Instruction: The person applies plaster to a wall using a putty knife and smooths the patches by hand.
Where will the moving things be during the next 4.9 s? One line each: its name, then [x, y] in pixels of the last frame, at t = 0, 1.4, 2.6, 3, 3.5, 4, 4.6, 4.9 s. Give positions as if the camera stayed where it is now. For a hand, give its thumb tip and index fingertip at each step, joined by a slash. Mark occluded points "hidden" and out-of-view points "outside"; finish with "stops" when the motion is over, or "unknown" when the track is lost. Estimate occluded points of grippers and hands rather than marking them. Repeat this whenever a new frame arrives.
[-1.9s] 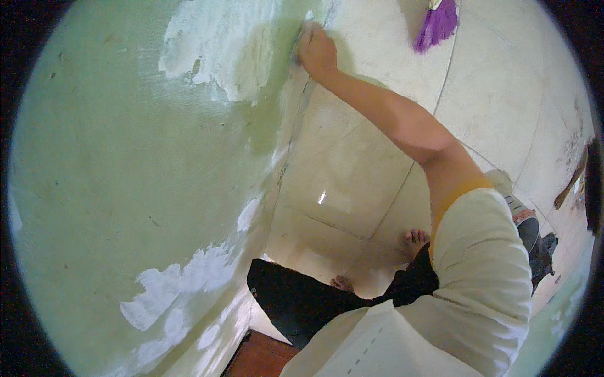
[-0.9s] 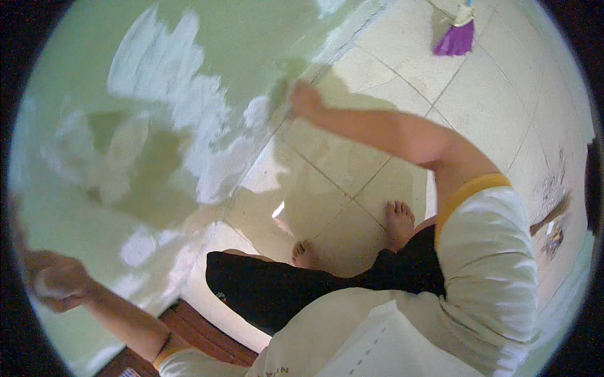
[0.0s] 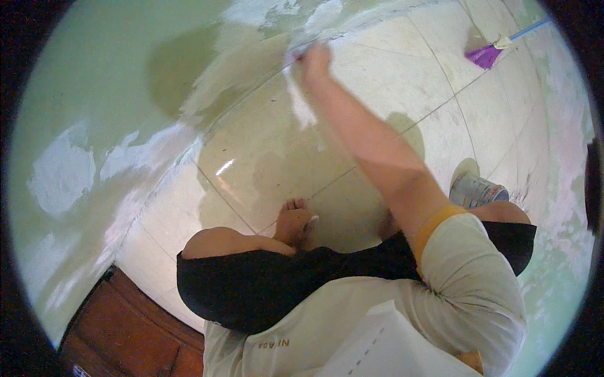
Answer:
plaster-covered putty knife: [297, 58] [285, 64] [284, 41] [282, 41] [272, 35] [292, 52] [295, 43] [313, 29]
right hand: [313, 43]/[309, 45] [294, 48]/[285, 49] [296, 30]/[298, 28] [297, 38]/[301, 35] [287, 30]/[298, 23] [299, 43]/[302, 43] [316, 32]/[315, 33] [323, 22]/[324, 24]

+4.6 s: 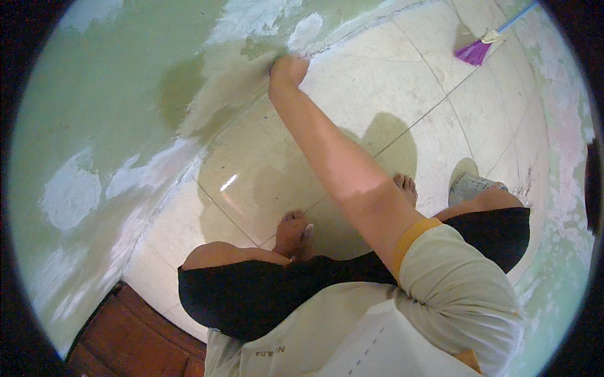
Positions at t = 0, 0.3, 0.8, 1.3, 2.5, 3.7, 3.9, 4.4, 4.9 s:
plaster-covered putty knife: [278, 62] [294, 47] [290, 36] [295, 19] [302, 19] outside outside outside outside
small flat scraper: hidden hidden hidden hidden hidden [222, 185] [154, 171] [307, 144] [278, 95]
left hand: [310, 228]/[306, 224] [309, 227]/[305, 226] [308, 229]/[303, 222] [307, 230]/[305, 223] [312, 228]/[307, 223] [226, 189]/[229, 191] [162, 167]/[166, 180] [329, 138]/[323, 133] [294, 98]/[285, 98]
right hand: [297, 49]/[296, 50] [302, 39]/[304, 40] [303, 30]/[303, 31] [305, 14]/[309, 15] [311, 11]/[305, 12] outside outside outside outside

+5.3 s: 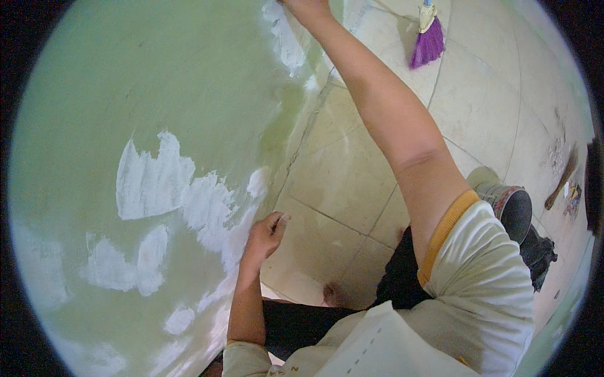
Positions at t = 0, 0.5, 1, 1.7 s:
plaster-covered putty knife: [279, 3] hidden hidden outside
small flat scraper: [277, 222] [285, 220] [284, 218] [290, 211]
left hand: [286, 220]/[284, 219] [295, 217]/[293, 216] [298, 216]/[296, 214] [301, 211]/[298, 210]

